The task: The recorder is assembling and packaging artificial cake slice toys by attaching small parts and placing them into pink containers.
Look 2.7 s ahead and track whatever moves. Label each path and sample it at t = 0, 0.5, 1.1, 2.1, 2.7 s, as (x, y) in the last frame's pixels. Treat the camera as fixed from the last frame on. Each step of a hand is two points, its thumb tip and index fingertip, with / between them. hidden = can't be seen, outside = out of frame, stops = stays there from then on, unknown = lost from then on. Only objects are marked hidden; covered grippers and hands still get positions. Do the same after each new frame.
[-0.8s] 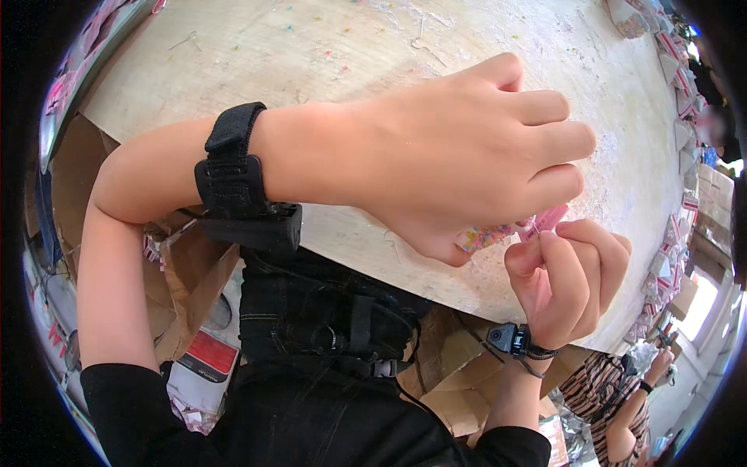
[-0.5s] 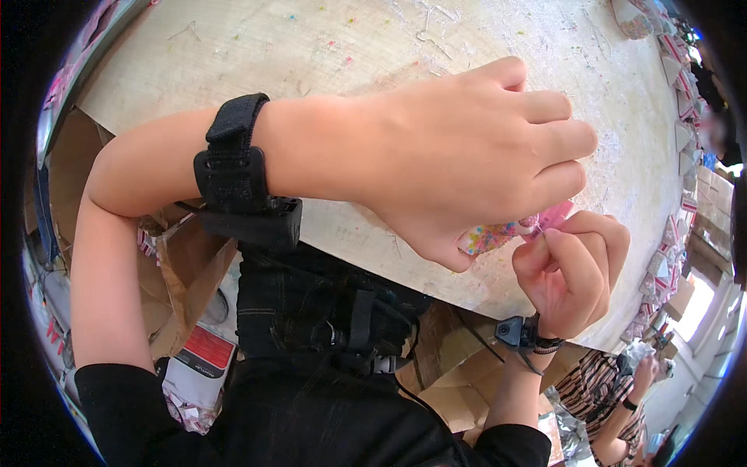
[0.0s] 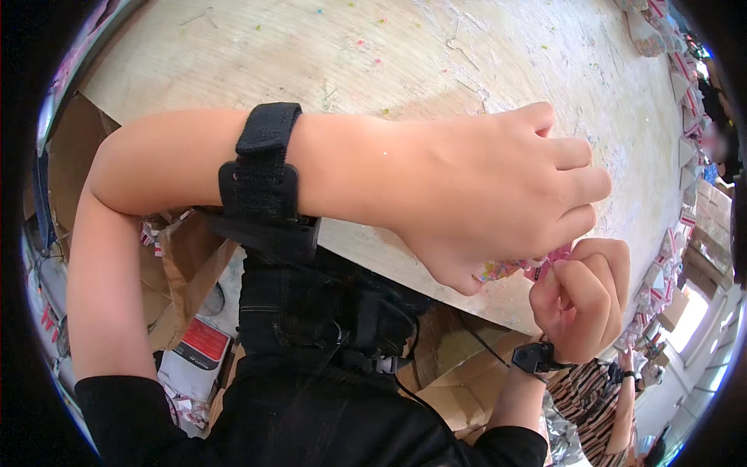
cake slice toy with colorful sprinkles: (504, 269) (504, 273) (529, 238) (545, 234) (511, 243)
small translucent pink plastic piece: (553, 257) (545, 251) hidden hidden (581, 253)
left hand: (498, 247)/(550, 210) (473, 281)/(532, 225) (451, 222)/(482, 137) (502, 257)/(549, 201) (498, 268)/(561, 209)
right hand: (530, 268)/(566, 259) (539, 269)/(544, 262) (597, 212)/(595, 205) (580, 230)/(575, 218) (610, 241)/(625, 235)

